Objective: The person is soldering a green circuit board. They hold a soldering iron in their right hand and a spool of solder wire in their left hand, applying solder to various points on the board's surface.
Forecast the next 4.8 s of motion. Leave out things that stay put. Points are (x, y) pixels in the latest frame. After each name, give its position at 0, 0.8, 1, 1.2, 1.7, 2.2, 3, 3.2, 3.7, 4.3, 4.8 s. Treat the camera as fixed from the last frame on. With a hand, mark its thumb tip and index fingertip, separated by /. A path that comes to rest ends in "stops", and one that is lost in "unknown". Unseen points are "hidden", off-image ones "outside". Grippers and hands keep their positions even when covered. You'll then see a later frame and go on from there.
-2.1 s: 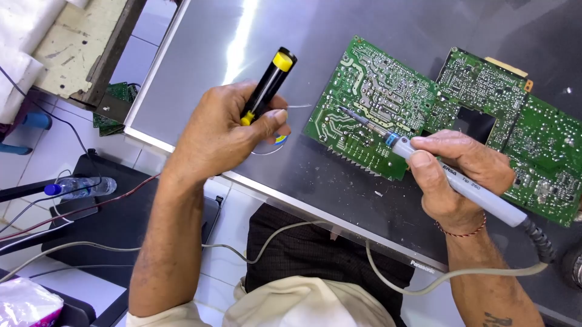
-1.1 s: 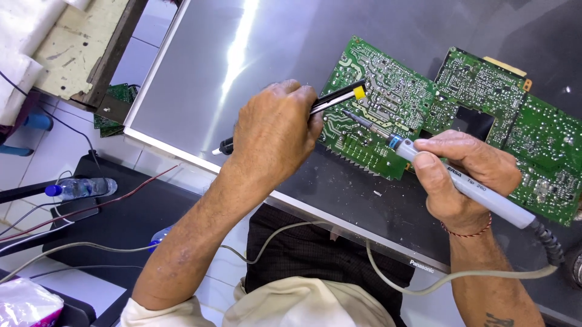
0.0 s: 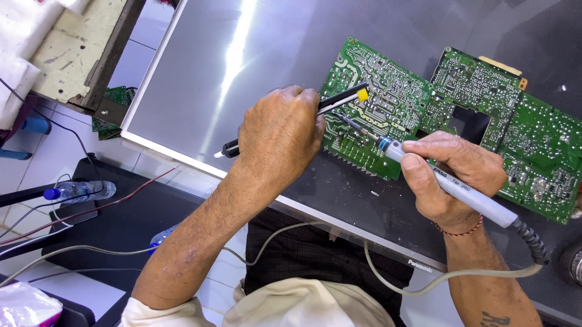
grey-blue soldering iron: (436, 176) (429, 187) stops
right hand: (409, 153)/(408, 146) (399, 159)/(400, 155) (398, 156)/(399, 152) (397, 157)/(397, 153) (401, 159)/(401, 153) stops

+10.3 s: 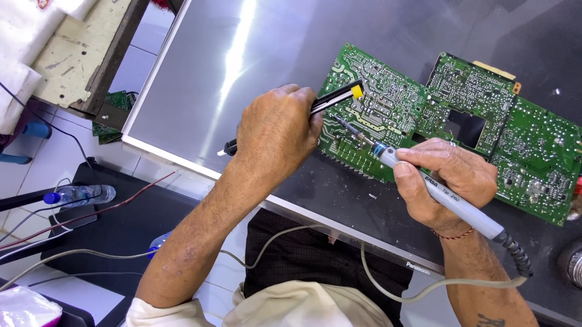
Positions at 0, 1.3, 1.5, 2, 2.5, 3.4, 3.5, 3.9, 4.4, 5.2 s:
black and yellow desoldering pump: (295, 117) (301, 120) (302, 120) (302, 120) (289, 104) (282, 86) stops
left hand: (316, 115)/(302, 121) (321, 118)/(310, 122) (321, 118)/(309, 121) (323, 119)/(310, 121) (304, 103)/(299, 110) (307, 108)/(300, 89) (307, 108)/(298, 89) (307, 110)/(298, 92) (306, 111)/(296, 94) (305, 111)/(294, 95)

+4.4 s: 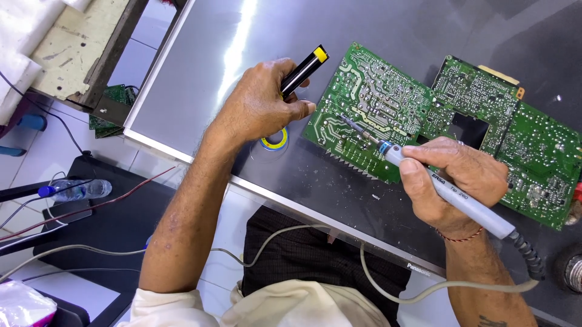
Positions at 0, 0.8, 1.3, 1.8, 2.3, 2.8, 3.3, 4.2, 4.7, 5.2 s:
grey-blue soldering iron: (436, 183) (438, 180) (440, 179) (442, 179) (438, 179) (439, 179) (439, 179) (438, 179) (441, 179) (464, 184)
black and yellow desoldering pump: (287, 86) (286, 87) (286, 88) (286, 88) (287, 89) (286, 89) (286, 89) (286, 89) (286, 90) (292, 100)
left hand: (312, 110)/(302, 93) (311, 110)/(300, 94) (311, 110)/(302, 94) (312, 110)/(303, 94) (311, 111)/(303, 94) (312, 111)/(304, 94) (312, 111)/(303, 95) (313, 112)/(304, 94) (312, 113)/(303, 95) (313, 122)/(302, 105)
right hand: (409, 157)/(407, 150) (409, 153)/(410, 146) (412, 152)/(411, 144) (416, 153)/(414, 145) (412, 152)/(410, 144) (411, 153)/(411, 144) (413, 153)/(412, 145) (412, 153)/(411, 145) (416, 153)/(413, 147) (437, 154)/(438, 146)

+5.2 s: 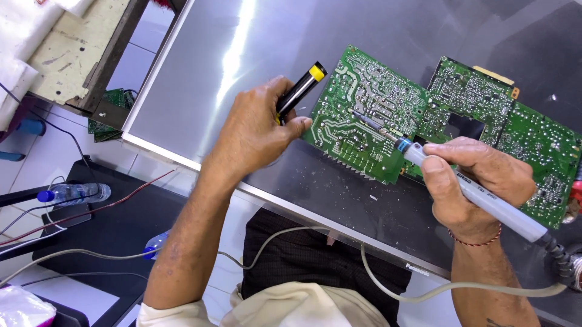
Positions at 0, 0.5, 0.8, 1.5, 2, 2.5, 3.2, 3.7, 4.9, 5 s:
grey-blue soldering iron: (459, 183) (474, 196) (481, 200) (512, 172) (481, 174) (472, 182) (465, 183) (460, 184) (456, 181) (456, 181)
black and yellow desoldering pump: (289, 102) (302, 130) (300, 139) (279, 130) (280, 138) (316, 86) (325, 100) (328, 100) (336, 101) (336, 101)
left hand: (310, 124)/(299, 106) (321, 147)/(316, 125) (321, 151)/(312, 134) (309, 138)/(303, 115) (307, 144)/(307, 138) (327, 112)/(328, 98) (316, 115)/(326, 121) (322, 113)/(328, 118) stops
right hand: (432, 154)/(433, 146) (445, 170)/(445, 160) (458, 173)/(456, 163) (471, 164)/(479, 140) (443, 149)/(445, 141) (435, 158)/(440, 154) (428, 158)/(436, 152) (424, 160)/(429, 154) stops

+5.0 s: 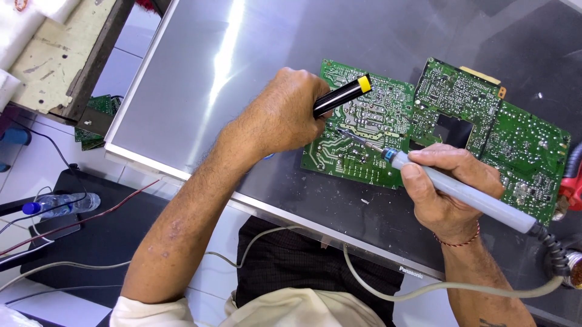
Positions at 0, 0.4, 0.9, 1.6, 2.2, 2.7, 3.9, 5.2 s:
black and yellow desoldering pump: (324, 105) (324, 106) (324, 107) (325, 107) (327, 107) (329, 106) (299, 76) (256, 100)
left hand: (314, 120)/(313, 125) (320, 118)/(312, 124) (322, 120)/(316, 125) (326, 119)/(320, 123) (325, 119)/(321, 124) (324, 119)/(321, 121) (305, 94)/(309, 92) (292, 101)/(290, 88)

